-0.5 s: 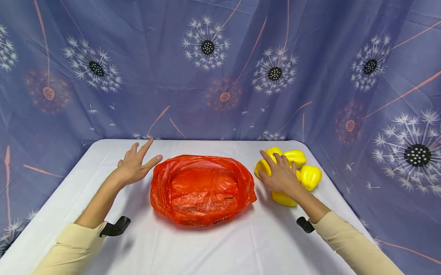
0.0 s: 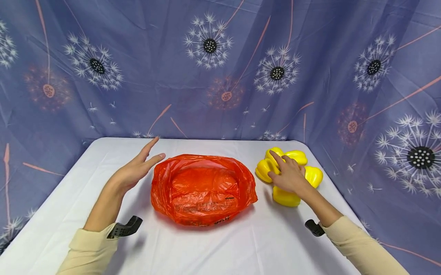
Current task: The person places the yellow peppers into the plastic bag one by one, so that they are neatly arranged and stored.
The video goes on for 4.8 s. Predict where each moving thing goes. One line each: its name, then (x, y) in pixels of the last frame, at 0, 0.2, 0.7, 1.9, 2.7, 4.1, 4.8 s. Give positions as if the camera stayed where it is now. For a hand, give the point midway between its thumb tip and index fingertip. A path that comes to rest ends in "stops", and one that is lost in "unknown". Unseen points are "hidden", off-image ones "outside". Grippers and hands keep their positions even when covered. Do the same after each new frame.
yellow bell pepper: (286, 196) (286, 196) (286, 196) (286, 196) (287, 193) (279, 188) (278, 188)
left hand: (159, 146) (158, 146) (162, 155) (164, 170) stops
right hand: (271, 162) (273, 164) (275, 172) (280, 182) (287, 192) (281, 189) (280, 190)

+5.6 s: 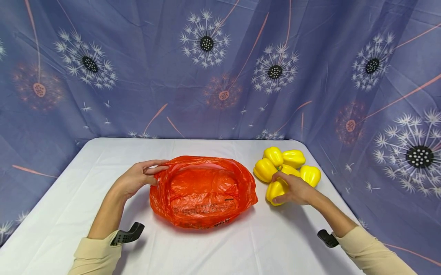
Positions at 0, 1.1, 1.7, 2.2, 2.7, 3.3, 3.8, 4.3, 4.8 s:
yellow bell pepper: (277, 192) (276, 192) (276, 191) (278, 188) (275, 175) (258, 166) (239, 168) (221, 174) (205, 183)
right hand: (274, 194) (273, 193) (273, 193) (273, 188) (268, 175) (250, 166) (232, 168) (212, 175) (199, 183)

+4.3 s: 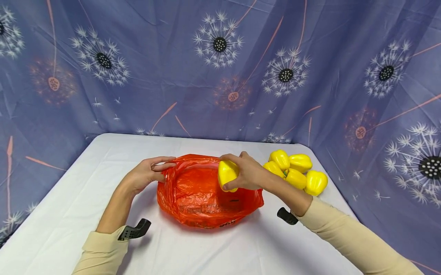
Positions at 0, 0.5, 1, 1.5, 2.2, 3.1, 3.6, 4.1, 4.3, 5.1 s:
yellow bell pepper: (229, 175) (213, 183) (205, 182) (197, 180) stops
right hand: (220, 175) (207, 183) (199, 182) (190, 181) (189, 177) (188, 176) (190, 177) (190, 177) (191, 177) (203, 175)

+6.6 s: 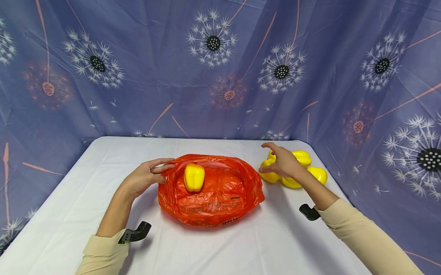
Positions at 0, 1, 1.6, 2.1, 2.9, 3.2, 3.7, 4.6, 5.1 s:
right hand: (262, 159) (272, 165) (271, 169) (270, 169) (268, 168) (267, 168) (265, 168) (263, 169) (266, 162)

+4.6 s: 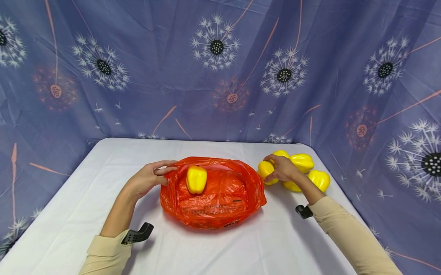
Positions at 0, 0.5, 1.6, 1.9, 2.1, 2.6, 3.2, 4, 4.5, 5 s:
yellow bell pepper: (268, 172) (271, 166) (244, 163) (235, 168) (230, 171) (222, 176) (220, 178) (216, 178) stops
right hand: (265, 171) (268, 164) (241, 163) (232, 167) (226, 170) (219, 176) (216, 176) (213, 178) (211, 176) (209, 177)

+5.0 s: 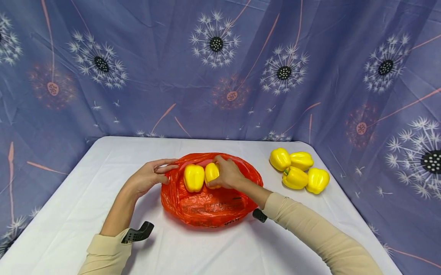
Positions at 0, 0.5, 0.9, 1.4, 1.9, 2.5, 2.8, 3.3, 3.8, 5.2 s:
right hand: (209, 175) (207, 175) (207, 176) (209, 177) (209, 176) (221, 175) (229, 174) (250, 168) (271, 165) (317, 173)

